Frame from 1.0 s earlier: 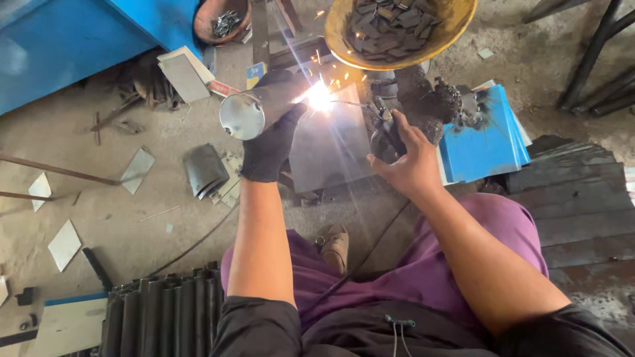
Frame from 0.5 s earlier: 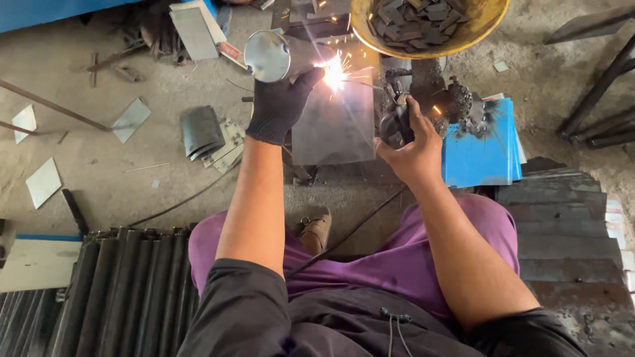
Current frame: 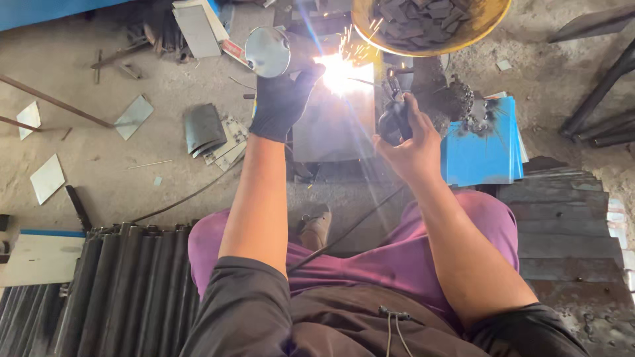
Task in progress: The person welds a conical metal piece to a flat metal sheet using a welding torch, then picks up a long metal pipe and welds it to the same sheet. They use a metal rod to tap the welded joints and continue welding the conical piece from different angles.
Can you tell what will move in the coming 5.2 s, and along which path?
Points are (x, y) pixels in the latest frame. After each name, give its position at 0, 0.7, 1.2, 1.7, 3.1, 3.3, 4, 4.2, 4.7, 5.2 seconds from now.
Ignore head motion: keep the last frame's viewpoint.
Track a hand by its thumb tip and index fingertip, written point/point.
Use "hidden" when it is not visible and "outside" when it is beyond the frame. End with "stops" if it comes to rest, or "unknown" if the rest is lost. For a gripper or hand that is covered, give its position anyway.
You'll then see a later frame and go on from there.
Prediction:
conical metal pipe: (285, 52) (298, 46) (299, 49) (295, 49) (295, 48) (295, 48) (297, 44) (295, 42) (296, 48) (293, 48)
left hand: (321, 69)/(315, 64) (324, 62)/(316, 49) (326, 62)/(315, 46) (323, 64)/(316, 48) (327, 63)/(319, 59) (330, 63)/(320, 55) (333, 62)/(320, 47) (330, 61)/(324, 55) (332, 63)/(318, 47) (329, 63)/(311, 42)

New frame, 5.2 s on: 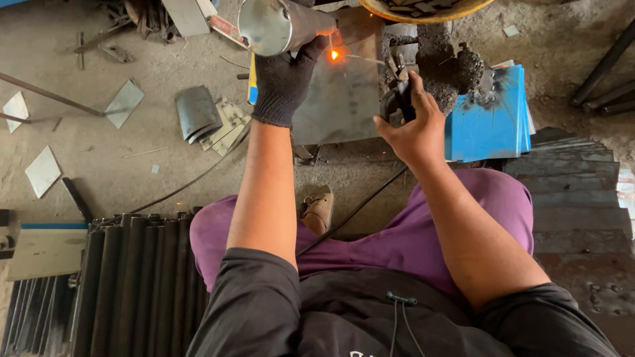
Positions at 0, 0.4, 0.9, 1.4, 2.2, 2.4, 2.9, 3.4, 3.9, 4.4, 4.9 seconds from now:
conical metal pipe: (284, 26) (288, 26) (288, 26) (288, 26) (293, 25) (327, 18) outside outside outside outside hidden
flat grey metal sheet: (336, 94) (336, 94) (336, 94) (336, 94) (355, 100) (370, 113) (586, 177) outside stops
welding electrode holder with cable: (400, 94) (402, 96) (404, 96) (465, 93) (599, 252) (579, 296) (566, 347) (561, 354) (614, 326) (622, 329) hidden
left hand: (324, 41)/(303, 19) (324, 42)/(300, 18) (324, 41)/(301, 17) (321, 42)/(307, 18) (334, 55)/(345, 34) (348, 65)/(358, 43) outside (475, 194)/(477, 180) (423, 282)/(421, 266) (408, 288)/(416, 275) (383, 149)/(380, 148)
right hand: (379, 119)/(413, 68) (381, 120)/(416, 68) (380, 120)/(413, 68) (463, 84)/(474, 78) outside/(594, 237) (599, 296)/(566, 291) (577, 348)/(559, 353) (568, 353)/(556, 349) (629, 320)/outside outside/(618, 308) outside

